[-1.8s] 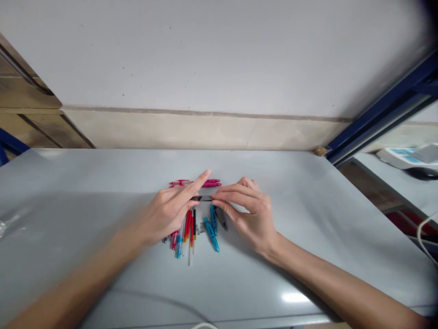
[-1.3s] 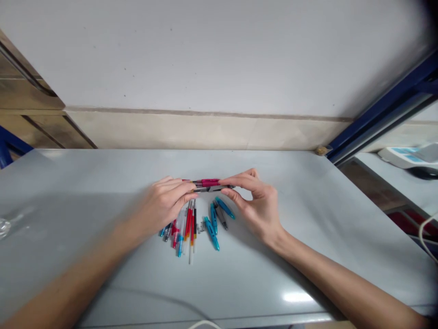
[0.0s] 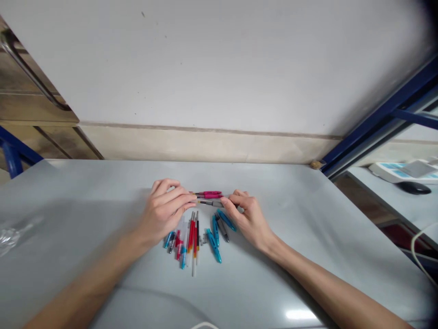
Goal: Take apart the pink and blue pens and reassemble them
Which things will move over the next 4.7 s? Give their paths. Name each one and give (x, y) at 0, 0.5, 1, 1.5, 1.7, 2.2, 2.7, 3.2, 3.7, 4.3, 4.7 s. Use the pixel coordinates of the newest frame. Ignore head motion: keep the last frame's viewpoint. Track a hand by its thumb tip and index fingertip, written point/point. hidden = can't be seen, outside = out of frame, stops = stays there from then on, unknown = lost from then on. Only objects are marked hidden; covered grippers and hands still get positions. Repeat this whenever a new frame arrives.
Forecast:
clear pen barrel with blue clicker: (168, 239) (168, 239) (168, 239) (168, 239) (168, 239) (168, 239) (168, 239) (170, 239) (173, 186) (175, 196) (169, 198)
left hand: (192, 201)/(198, 199) (195, 202)/(200, 200) (195, 206)/(201, 202) (194, 203)/(199, 201) (193, 202)/(197, 200) (188, 204)/(188, 202) (184, 198)/(182, 201) (172, 217)/(166, 216) (175, 183)/(170, 180) (186, 193)/(187, 188) (182, 193)/(185, 187)
right hand: (221, 198)/(235, 217) (226, 192)/(228, 206) (222, 197)/(222, 206) (223, 199)/(218, 198) (223, 199)/(219, 198) (223, 202)/(220, 203) (221, 202)/(219, 202) (226, 201)/(219, 200) (227, 204)/(224, 205) (205, 220)/(206, 225) (200, 217)/(207, 227)

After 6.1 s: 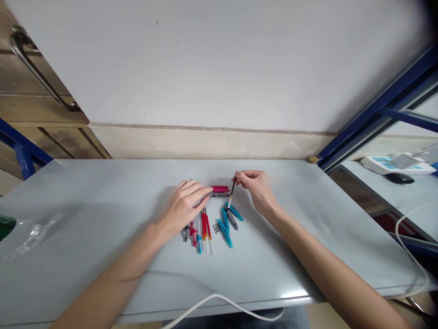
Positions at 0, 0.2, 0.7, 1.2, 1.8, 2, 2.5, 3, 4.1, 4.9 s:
clear pen barrel with blue clicker: (198, 202) (200, 205) (197, 201) (197, 200) (197, 197) (199, 196) (198, 197) (188, 188) (187, 191) (181, 188)
black ink refill: (232, 191) (240, 189) (228, 190) (226, 187) (216, 190) (218, 192) (215, 195) (199, 181) (197, 181) (191, 178)
left hand: (207, 195)/(214, 191) (210, 198)/(218, 194) (208, 197)/(211, 195) (206, 197)/(209, 195) (207, 197)/(211, 193) (208, 196)/(213, 194) (206, 196)/(215, 196) (194, 187)/(195, 194) (194, 186)/(193, 195) (187, 183)/(187, 191)
right hand: (237, 174)/(240, 185) (240, 175)/(246, 188) (234, 178)/(232, 185) (240, 175)/(237, 181) (225, 186)/(225, 198) (225, 184)/(228, 198) (222, 189)/(223, 204) (209, 217)/(203, 212) (207, 214)/(199, 213) (201, 206)/(198, 205)

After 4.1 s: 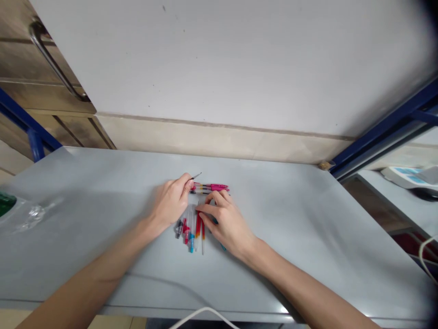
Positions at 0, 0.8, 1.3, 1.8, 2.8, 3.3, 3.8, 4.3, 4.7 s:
clear pen barrel with blue clicker: (183, 186) (178, 183) (178, 181) (179, 182) (181, 182) (179, 183) (180, 183) (181, 184) (174, 184)
black ink refill: (194, 177) (189, 174) (189, 173) (189, 174) (191, 174) (190, 175) (190, 176) (192, 178) (196, 188)
right hand: (202, 212)/(194, 211) (197, 204)/(194, 202) (196, 204)/(195, 205) (197, 202)/(192, 206) (211, 197)/(207, 205) (213, 197)/(208, 203) (213, 197)/(214, 203) stops

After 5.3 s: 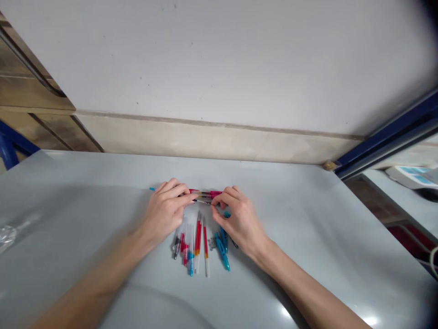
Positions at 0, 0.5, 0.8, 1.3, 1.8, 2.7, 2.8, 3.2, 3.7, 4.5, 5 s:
clear pen barrel with blue clicker: (171, 195) (173, 196) (177, 197) (173, 206) (171, 207) (174, 209) (175, 210) (177, 210) (177, 206) stops
black ink refill: (201, 202) (200, 202) (203, 204) (203, 205) (205, 206) (208, 207) (209, 208) (211, 208) (209, 206) hidden hidden
blue pen grip section: (227, 215) (227, 215) (227, 215) (227, 215) (230, 220) (223, 205) (224, 205) (224, 207) (221, 206) (219, 209) (220, 205)
left hand: (190, 197)/(201, 197) (190, 198)/(202, 200) (196, 202)/(205, 199) (201, 208)/(201, 210) (200, 204)/(204, 204) (203, 208)/(206, 211) (204, 208)/(207, 212) (205, 208)/(209, 210) stops
right hand: (216, 207)/(214, 210) (214, 206)/(211, 210) (213, 206)/(211, 211) (212, 200)/(209, 204) (239, 225)/(244, 231) (231, 202)/(229, 199) (230, 203)/(229, 200) (232, 201)/(230, 203) (228, 207)/(229, 204) stops

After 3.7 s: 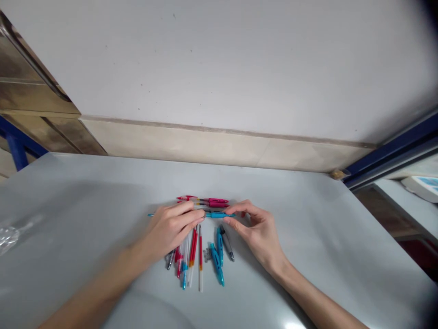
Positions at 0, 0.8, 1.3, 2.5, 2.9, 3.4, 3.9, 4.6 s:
clear pen barrel with blue clicker: (174, 215) (172, 214) (176, 212) (199, 208) (200, 216) (199, 217) (195, 212) (190, 213)
blue pen grip section: (219, 216) (219, 221) (219, 216) (225, 217) (236, 221) (231, 223) (229, 220) (224, 214)
left hand: (199, 218)/(205, 217) (201, 219)/(207, 218) (200, 218)/(207, 215) (195, 209)/(206, 193) (209, 221)/(202, 222) (206, 219)/(207, 220) (202, 216)/(202, 216) (194, 214)/(200, 213)
right hand: (225, 218)/(226, 214) (227, 215)/(224, 213) (226, 215)/(225, 212) (234, 210)/(232, 227) (242, 206)/(251, 233) (235, 208)/(244, 232) (226, 221)/(220, 217) (223, 216)/(218, 213)

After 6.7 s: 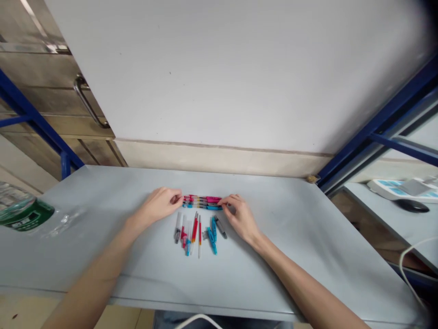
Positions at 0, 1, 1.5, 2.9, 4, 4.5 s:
clear pen barrel with grey clicker: (178, 228) (172, 225) (170, 224) (192, 204) (190, 202) (188, 205)
red ink refill: (200, 235) (200, 235) (203, 238) (213, 199) (205, 204) (201, 204)
left hand: (183, 199)/(177, 205) (179, 210)/(171, 218) (180, 208)/(173, 217) (200, 207)/(198, 209) (200, 205)/(204, 207) (198, 206)/(199, 211)
right hand: (225, 206)/(217, 206) (201, 220)/(205, 225) (200, 218)/(204, 223) (227, 189)/(224, 195) (213, 203)/(214, 210) (204, 217)/(206, 218)

